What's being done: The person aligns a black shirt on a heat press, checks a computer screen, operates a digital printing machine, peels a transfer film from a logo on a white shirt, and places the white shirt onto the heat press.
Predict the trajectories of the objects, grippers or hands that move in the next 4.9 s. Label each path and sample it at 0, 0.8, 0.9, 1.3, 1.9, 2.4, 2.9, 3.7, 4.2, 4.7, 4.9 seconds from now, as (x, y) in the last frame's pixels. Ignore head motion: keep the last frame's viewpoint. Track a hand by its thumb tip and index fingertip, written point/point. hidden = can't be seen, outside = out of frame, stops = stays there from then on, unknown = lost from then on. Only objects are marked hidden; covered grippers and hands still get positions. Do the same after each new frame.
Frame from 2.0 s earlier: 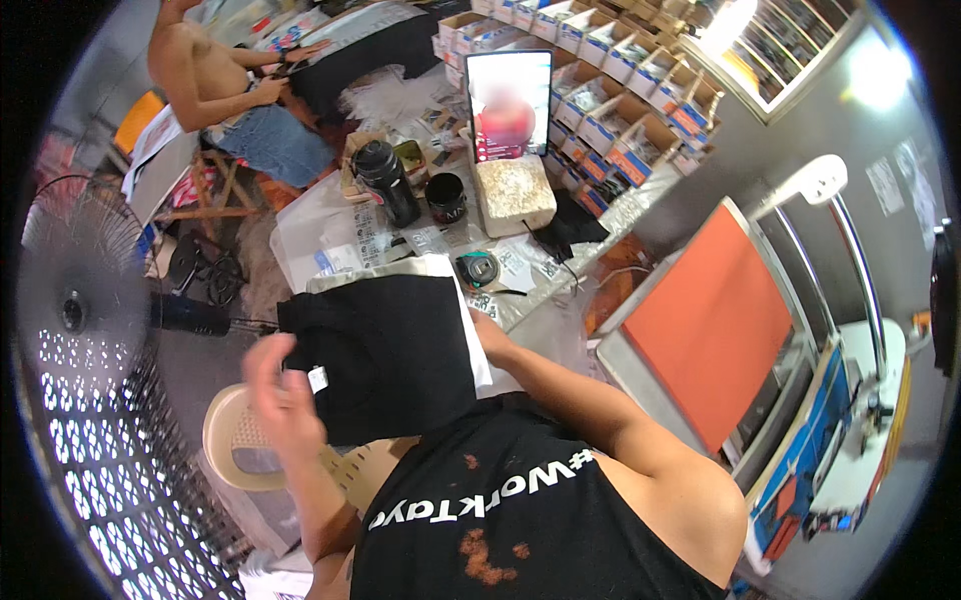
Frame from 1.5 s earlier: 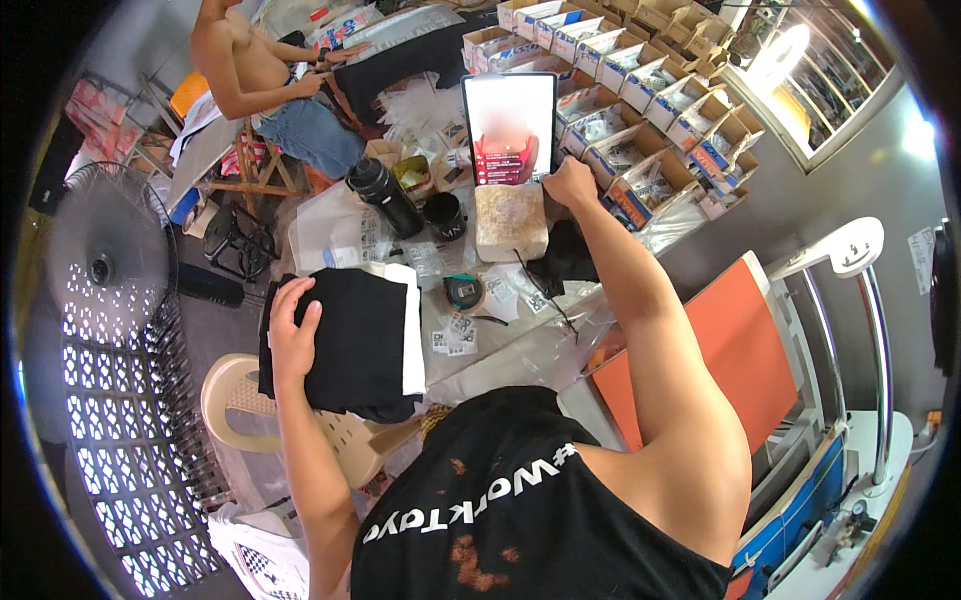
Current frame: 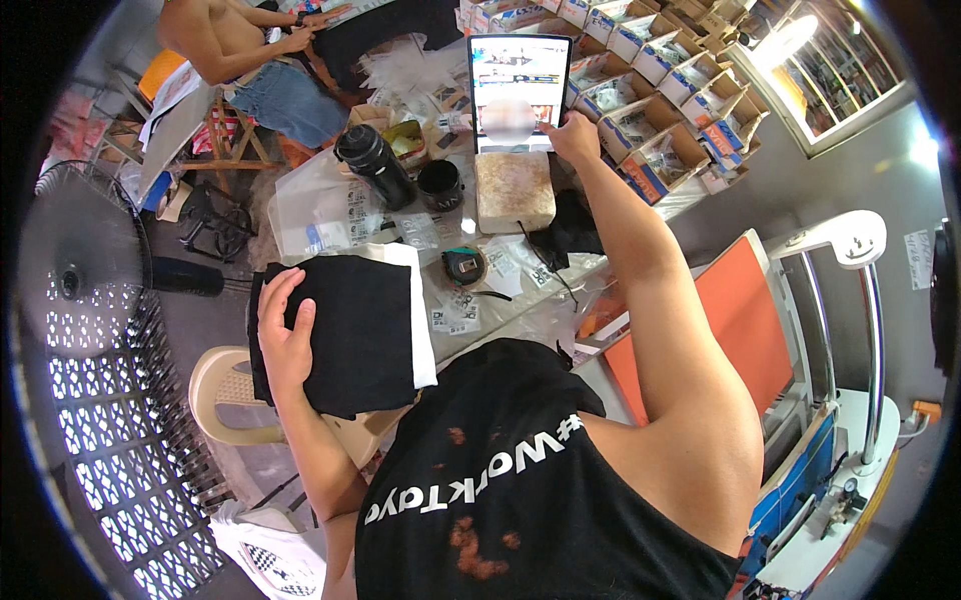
black T-shirt: (345, 333) (345, 333) (345, 333) (345, 333) (345, 333) (323, 327) (243, 327) (548, 507) (567, 549) (608, 524) (629, 513)
left hand: (310, 300)/(300, 276) (294, 294)/(289, 272) (292, 288)/(290, 269) (285, 255)/(288, 237) (383, 370)/(336, 323) (370, 355)/(337, 318) (186, 334)/(193, 297) (532, 527)/(543, 506) (587, 537)/(596, 530) (596, 531)/(596, 527) (604, 505)/(606, 487)
right hand: (538, 127)/(565, 123) (551, 174)/(558, 163) (555, 205)/(558, 198) (329, 380)/(356, 302) (499, 450)/(504, 435) (532, 492)/(535, 478) (541, 494)/(544, 480) (573, 490)/(565, 480) (589, 545)/(594, 531) (610, 549)/(622, 536) (648, 539)/(657, 536)

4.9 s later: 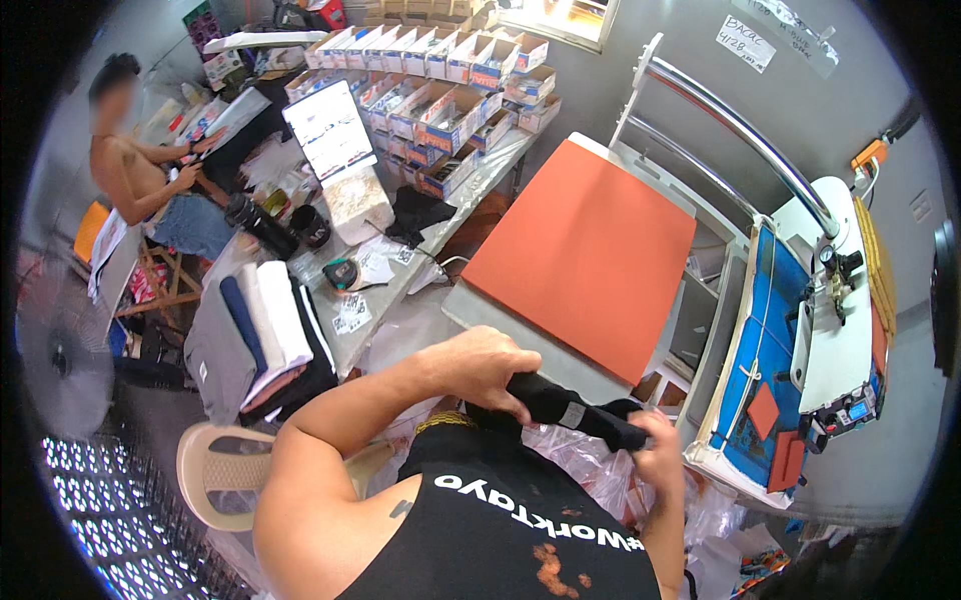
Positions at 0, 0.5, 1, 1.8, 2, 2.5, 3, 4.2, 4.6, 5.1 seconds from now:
black T-shirt: (571, 412) (549, 386) (596, 305) (571, 298) (561, 306) (552, 283) (552, 283) (565, 302) (553, 325) (573, 307)
left hand: (521, 403)/(507, 380) (430, 327)/(425, 299) (471, 132)/(462, 132) (437, 243)/(438, 253) (441, 270)/(429, 270) (435, 65)/(439, 58) (426, 70)/(437, 69) (441, 262)/(436, 264) (411, 302)/(408, 310) (529, 250)/(542, 238)
right hand: (627, 442)/(635, 434) (668, 465)/(683, 470) (784, 334)/(790, 338) (677, 392)/(669, 391) (649, 410)/(655, 416) (590, 325)/(618, 306) unknown

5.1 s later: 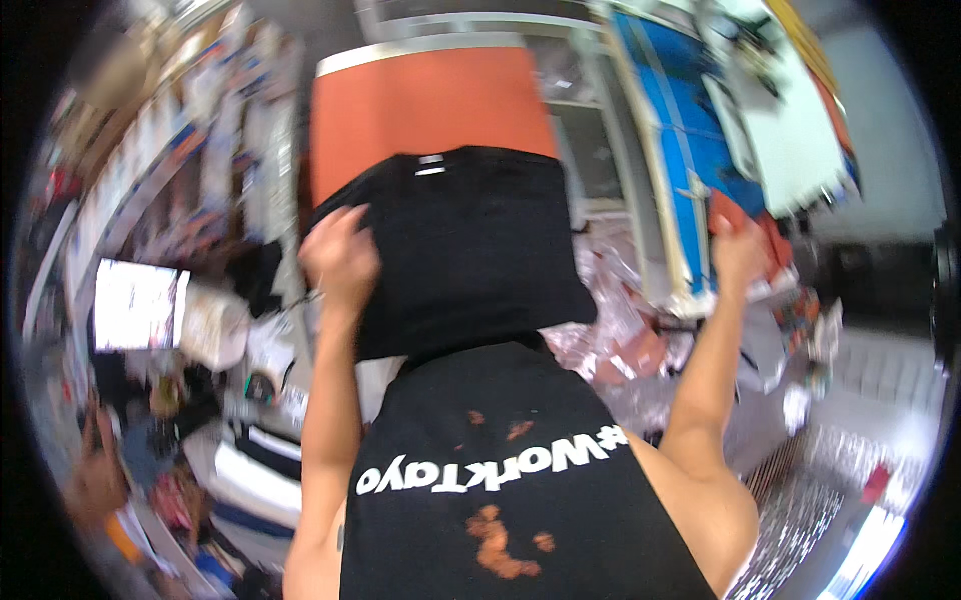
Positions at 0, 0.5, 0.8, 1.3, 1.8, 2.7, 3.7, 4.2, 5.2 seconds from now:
black T-shirt: (458, 252) (458, 252) (443, 254) (444, 254) (442, 257) (444, 256) (438, 251) stops
small orange silicone pad: (728, 214) (475, 228) (381, 154) hidden hidden hidden hidden hidden hidden
left hand: (361, 232)/(361, 210) (408, 203)/(422, 181) (367, 153)/(375, 130) (414, 158)/(411, 148) (403, 173)/(395, 164) (410, 221)/(398, 165) (72, 247)/(70, 243) (96, 238)/(97, 232) (79, 215)/(78, 218)
right hand: (721, 221)/(750, 225) (492, 231)/(499, 224) (453, 155)/(460, 137) (455, 160)/(453, 152) (454, 162)/(451, 155) (459, 184)/(469, 153) (426, 191)/(442, 158) stops

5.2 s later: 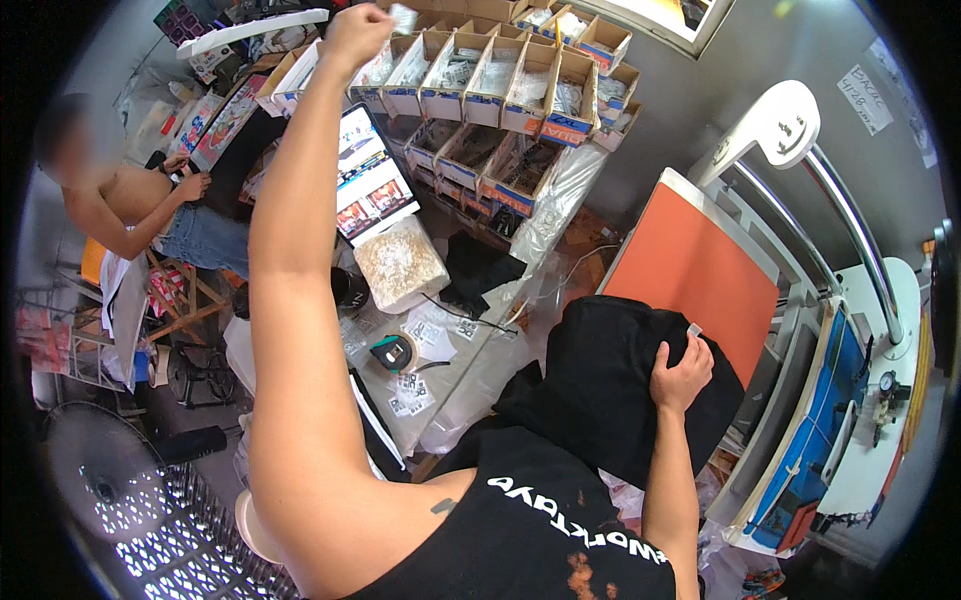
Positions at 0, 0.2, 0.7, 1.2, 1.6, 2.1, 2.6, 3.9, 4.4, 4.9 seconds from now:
small neck label transfer: (402, 18) (579, 269) (642, 385) (678, 359) (681, 353) (679, 349) (682, 357) (682, 357) (682, 357) hidden
blue and white heat press head: (844, 420) (844, 420) (844, 420) (844, 420) (844, 420) (844, 420) (844, 420) (838, 423) (809, 405) (751, 348)
left hand: (398, 31)/(391, 32) (565, 267)/(565, 248) (628, 381)/(630, 359) (651, 370)/(664, 357) (652, 375)/(669, 359) (649, 368)/(667, 354) (583, 349)/(593, 345) (504, 370)/(504, 363) (476, 359)/(477, 353) (471, 397)/(472, 393)
right hand: (667, 346)/(693, 334) (670, 364)/(685, 351) (641, 396)/(633, 395) (677, 366)/(671, 370) (660, 389)/(680, 369) (661, 380)/(676, 365) (789, 455)/(796, 450) (824, 486)/(822, 505) (794, 481)/(804, 484) (740, 435)/(818, 441)

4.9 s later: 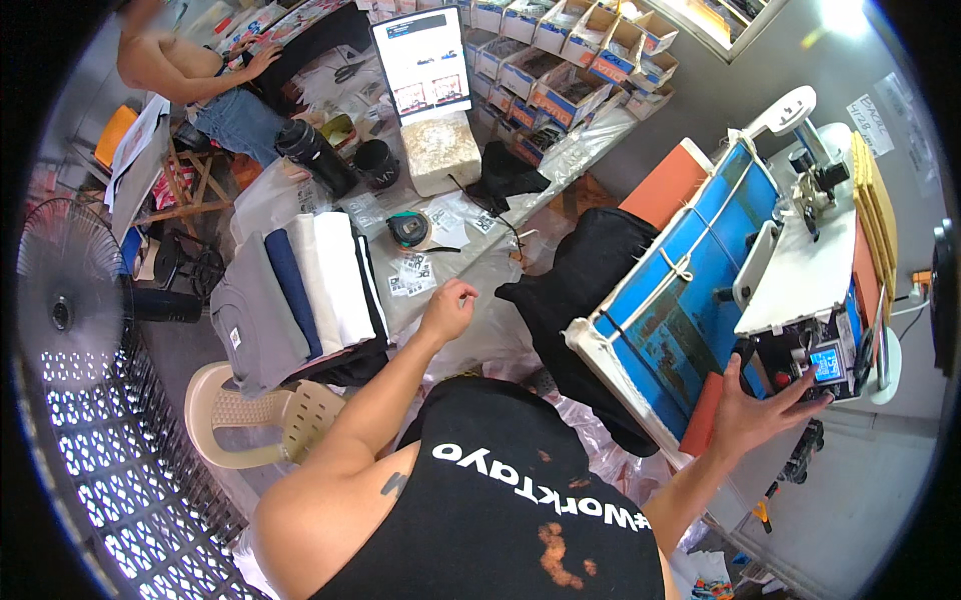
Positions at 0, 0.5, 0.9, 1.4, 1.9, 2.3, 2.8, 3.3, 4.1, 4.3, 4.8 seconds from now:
blue and white heat press head: (751, 285) (727, 270) stops
left hand: (471, 297)/(473, 294) (456, 351)/(456, 348) (461, 325)/(460, 317) (449, 85)/(432, 70) (445, 67)/(434, 56) (630, 232)/(628, 222) outside outside outside (607, 308)/(592, 301) (448, 136)/(421, 119)
right hand: (742, 355)/(818, 365) (721, 321)/(802, 324) (723, 364)/(748, 351) (724, 349)/(734, 345) (729, 356)/(739, 349) (725, 347)/(735, 343) (713, 340)/(732, 332) (704, 349)/(735, 326) (702, 344)/(734, 324) (703, 345)/(732, 327) (723, 349)/(738, 345)

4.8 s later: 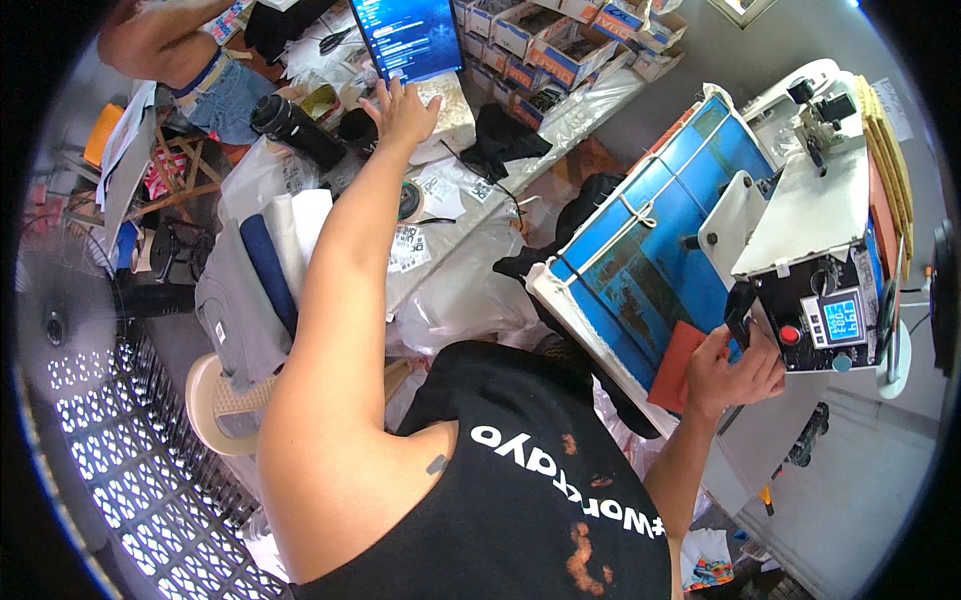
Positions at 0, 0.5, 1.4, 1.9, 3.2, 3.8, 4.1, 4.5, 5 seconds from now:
left hand: (437, 100)/(408, 85) (444, 107)/(422, 92) (444, 111)/(424, 99) (445, 110)/(424, 98) (444, 110)/(423, 95) (443, 109)/(423, 95) (442, 109)/(421, 93) (460, 145)/(456, 145) (474, 304)/(472, 297)
right hand: (736, 324)/(752, 319) (739, 325)/(750, 324) (740, 324)/(751, 327) (743, 327)/(752, 327) (729, 329)/(743, 330) (716, 306)/(746, 310) (718, 296)/(738, 325) (707, 305)/(737, 323) (704, 312)/(737, 316)

